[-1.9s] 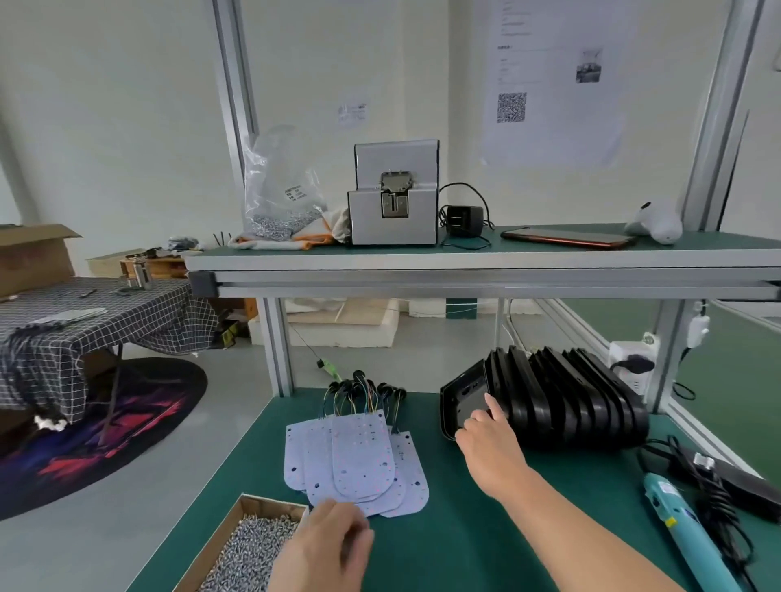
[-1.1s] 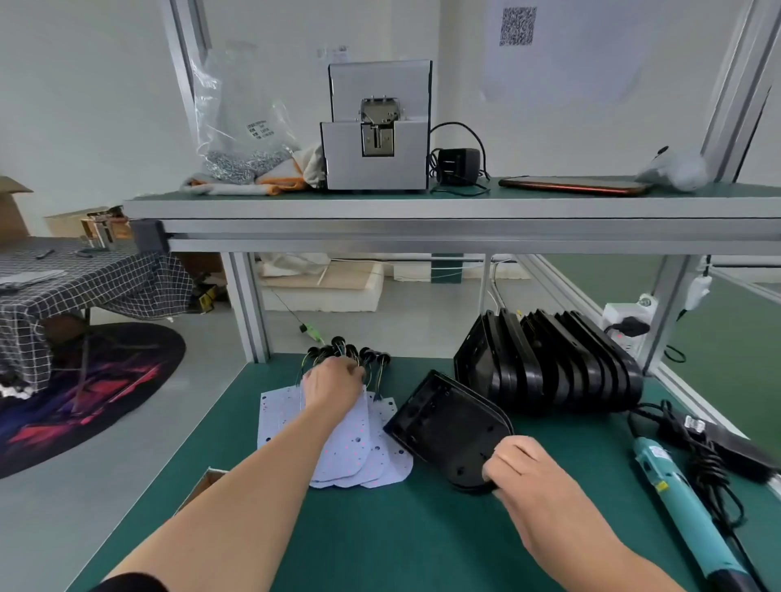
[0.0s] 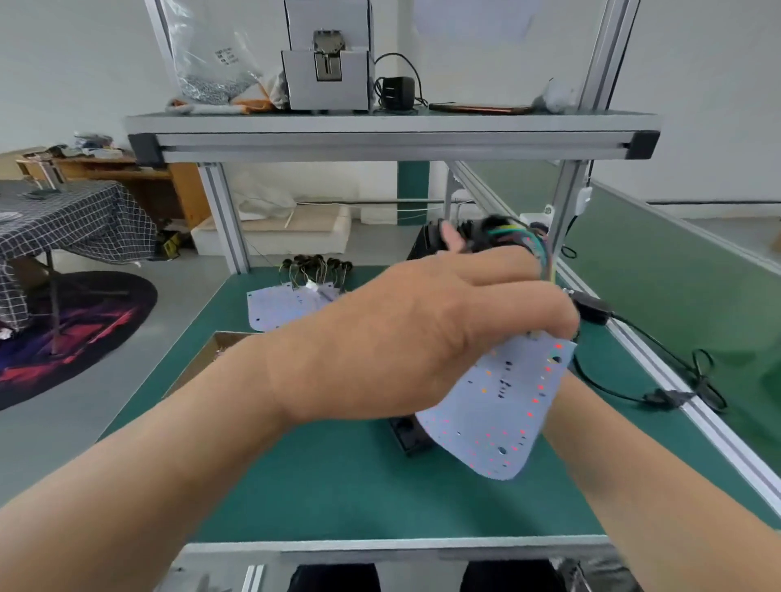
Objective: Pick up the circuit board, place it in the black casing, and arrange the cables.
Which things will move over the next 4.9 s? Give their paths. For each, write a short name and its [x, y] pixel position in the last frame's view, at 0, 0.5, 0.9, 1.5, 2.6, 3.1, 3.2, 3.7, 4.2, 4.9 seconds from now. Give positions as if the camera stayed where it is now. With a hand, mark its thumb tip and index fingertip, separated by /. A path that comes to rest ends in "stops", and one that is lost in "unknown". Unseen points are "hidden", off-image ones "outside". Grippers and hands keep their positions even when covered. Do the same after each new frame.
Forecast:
black plastic casing: [412, 433] [412, 433] [412, 433] [457, 395] [466, 304] [524, 292] [524, 288] [468, 269] [488, 239] [492, 299]
white circuit board with cable: [498, 397] [311, 187] [310, 394] [362, 413] [360, 374] [374, 390] [379, 382] [337, 376] [354, 361] [377, 353]

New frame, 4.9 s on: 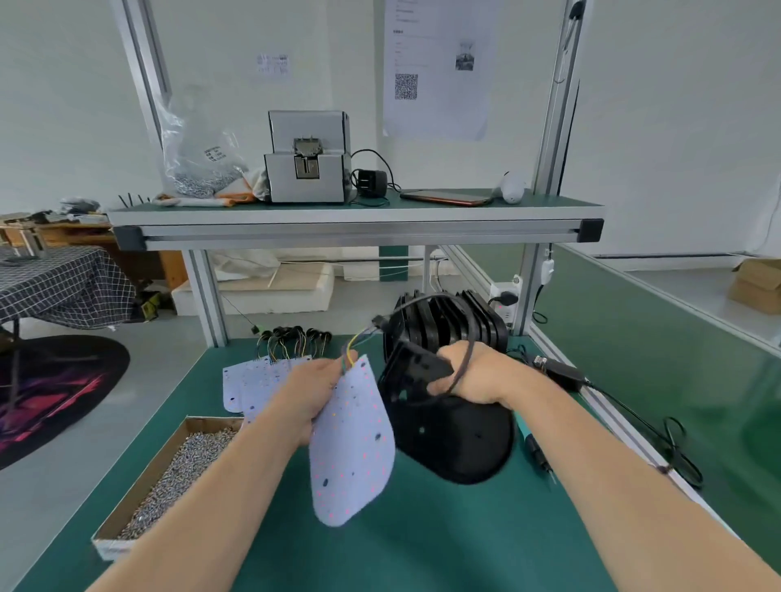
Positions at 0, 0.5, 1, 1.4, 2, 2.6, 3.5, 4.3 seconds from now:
black plastic casing: [447, 421] [409, 424] [411, 426] [374, 392] [416, 448] [406, 395] [384, 389] [377, 399]
white circuit board with cable: [351, 442] [350, 498] [332, 496] [297, 457] [350, 499] [373, 481] [380, 476] [389, 471]
left hand: [360, 352]/[352, 385] [392, 408]/[387, 429] [364, 392]/[376, 338] [336, 353]/[346, 309] [368, 384]/[377, 342] [375, 379]/[384, 337] [363, 403]/[383, 369] [366, 407]/[387, 380]
right hand: [423, 389]/[439, 386] [426, 412]/[415, 381] [441, 414]/[436, 422] [471, 461]/[461, 464] [375, 345]/[386, 330] [408, 353]/[432, 352] [402, 379]/[403, 383] [403, 391]/[406, 382]

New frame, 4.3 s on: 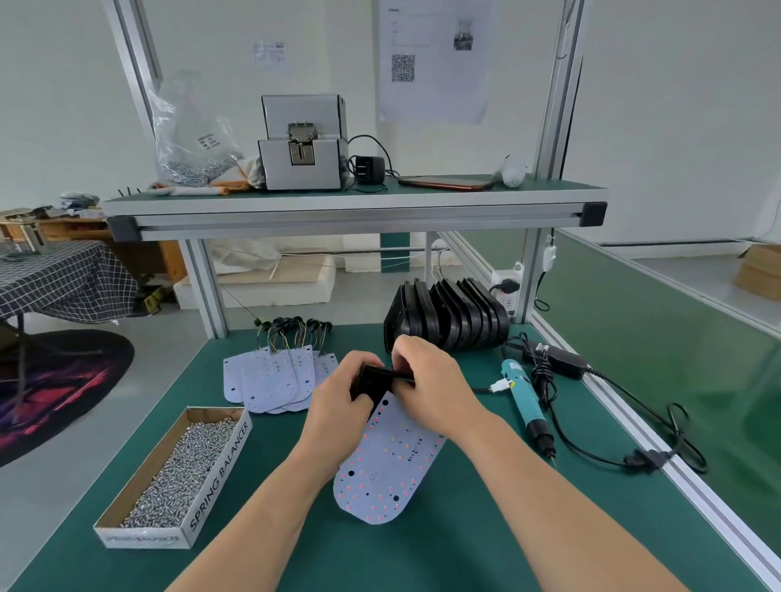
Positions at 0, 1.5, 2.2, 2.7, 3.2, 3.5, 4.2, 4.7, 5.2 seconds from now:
black plastic casing: [373, 386] [386, 396] [371, 418] [363, 429] [391, 462] [391, 452] [398, 464] [393, 447] [391, 442]
white circuit board with cable: [388, 459] [384, 465] [390, 474] [394, 472] [390, 440] [389, 453] [396, 465] [392, 448] [391, 442]
left hand: [365, 395]/[386, 368] [349, 401]/[375, 374] [341, 403]/[357, 364] [337, 408]/[344, 358] [349, 369]/[371, 384] [380, 381]/[373, 379] [393, 398]/[384, 380] [395, 392]/[384, 378] [389, 407]/[387, 381]
right hand: [402, 379]/[405, 370] [416, 450]/[431, 411] [419, 428]/[411, 419] [423, 431]/[420, 397] [427, 405]/[410, 370] [428, 394]/[419, 362] [417, 426]/[429, 424] [421, 389]/[420, 392] [437, 392]/[420, 394]

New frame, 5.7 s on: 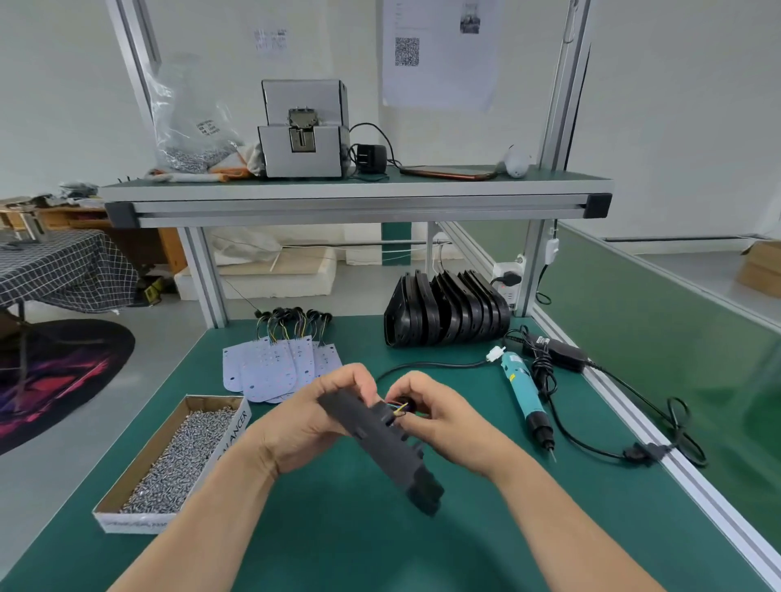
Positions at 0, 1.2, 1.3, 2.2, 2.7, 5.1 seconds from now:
black plastic casing: [381, 447] [348, 477] [346, 482] [355, 460] [363, 420] [371, 405]
left hand: [370, 429]/[369, 402] [352, 418]/[359, 370] [344, 412]/[341, 415] [344, 420]/[345, 416] [357, 384]/[357, 335] [360, 371]/[370, 362]
right hand: [397, 420]/[389, 402] [341, 401]/[355, 407] [341, 402]/[353, 412] [348, 395]/[364, 402] [372, 375]/[390, 390] [395, 381]/[386, 352]

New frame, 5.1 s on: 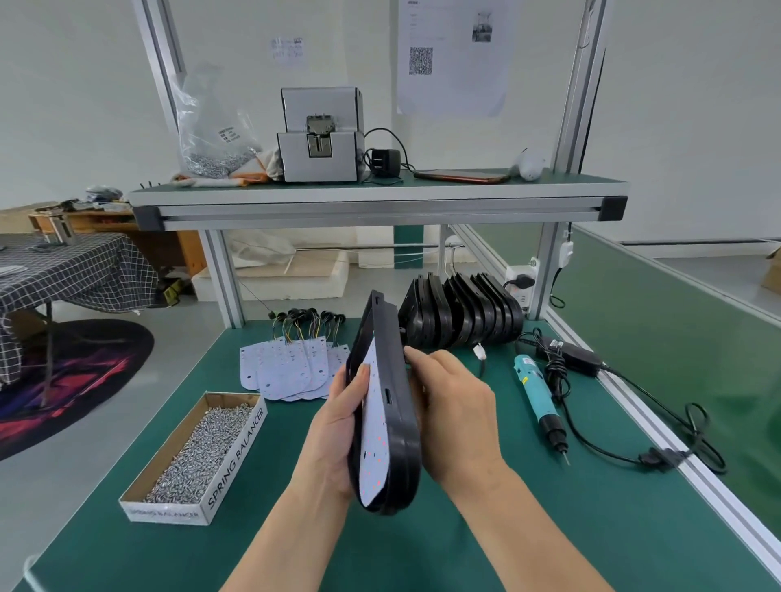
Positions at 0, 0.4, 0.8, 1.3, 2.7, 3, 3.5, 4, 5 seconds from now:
black plastic casing: [386, 403] [379, 411] [372, 418] [365, 426] [422, 402] [413, 404] [411, 399] [420, 423] [340, 430]
white circuit board with cable: [371, 421] hidden hidden hidden [421, 402] [412, 404] [410, 401] [418, 424] [342, 434]
right hand: [408, 379]/[400, 351] [395, 370]/[394, 354] [399, 377]/[391, 355] [407, 384]/[396, 397] [427, 418]/[441, 387] [423, 457]/[430, 387] [417, 469]/[433, 379] [439, 392]/[447, 379] [410, 488]/[403, 462]

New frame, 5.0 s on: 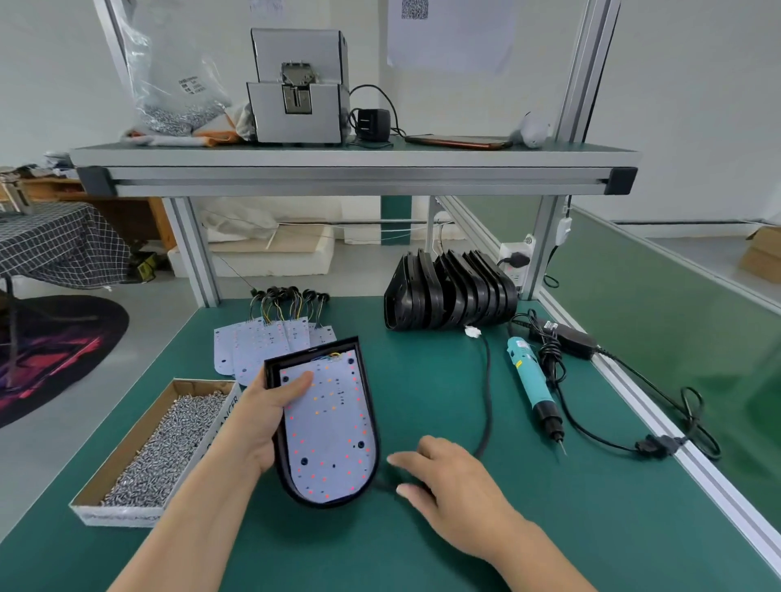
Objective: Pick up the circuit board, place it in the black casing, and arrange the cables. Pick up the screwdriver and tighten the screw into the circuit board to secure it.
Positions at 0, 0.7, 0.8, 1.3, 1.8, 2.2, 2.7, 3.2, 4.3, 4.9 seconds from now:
black plastic casing: [323, 421] [383, 454] [383, 454] [395, 442] stops
white circuit board with cable: [326, 426] [385, 458] [384, 458] [394, 445] [394, 445] [394, 445] [392, 446] [396, 457] [392, 447] [392, 447]
teal electric screwdriver: [533, 385] [533, 385] [533, 385] [533, 385] [533, 385] [533, 385] [533, 385] [533, 385] [550, 369] [535, 338]
pinch of small silver screws: hidden hidden hidden hidden hidden hidden [176, 412] [399, 409] [406, 441] [409, 432]
left hand: [311, 375]/[308, 364] [374, 409]/[367, 400] [374, 408]/[367, 403] [177, 433]/[181, 414] [176, 431]/[184, 437] [180, 416]/[185, 417] [175, 418]/[184, 422] [404, 401]/[408, 405] [426, 423]/[430, 418] [417, 419]/[425, 420]
right hand: [400, 483]/[391, 454] [401, 439]/[406, 416] [407, 450]/[410, 417] [416, 441]/[425, 415] [418, 440]/[423, 416] [417, 439]/[424, 415] [415, 440]/[423, 413] [409, 436]/[417, 418] [537, 344]/[523, 353] [507, 307]/[521, 323]

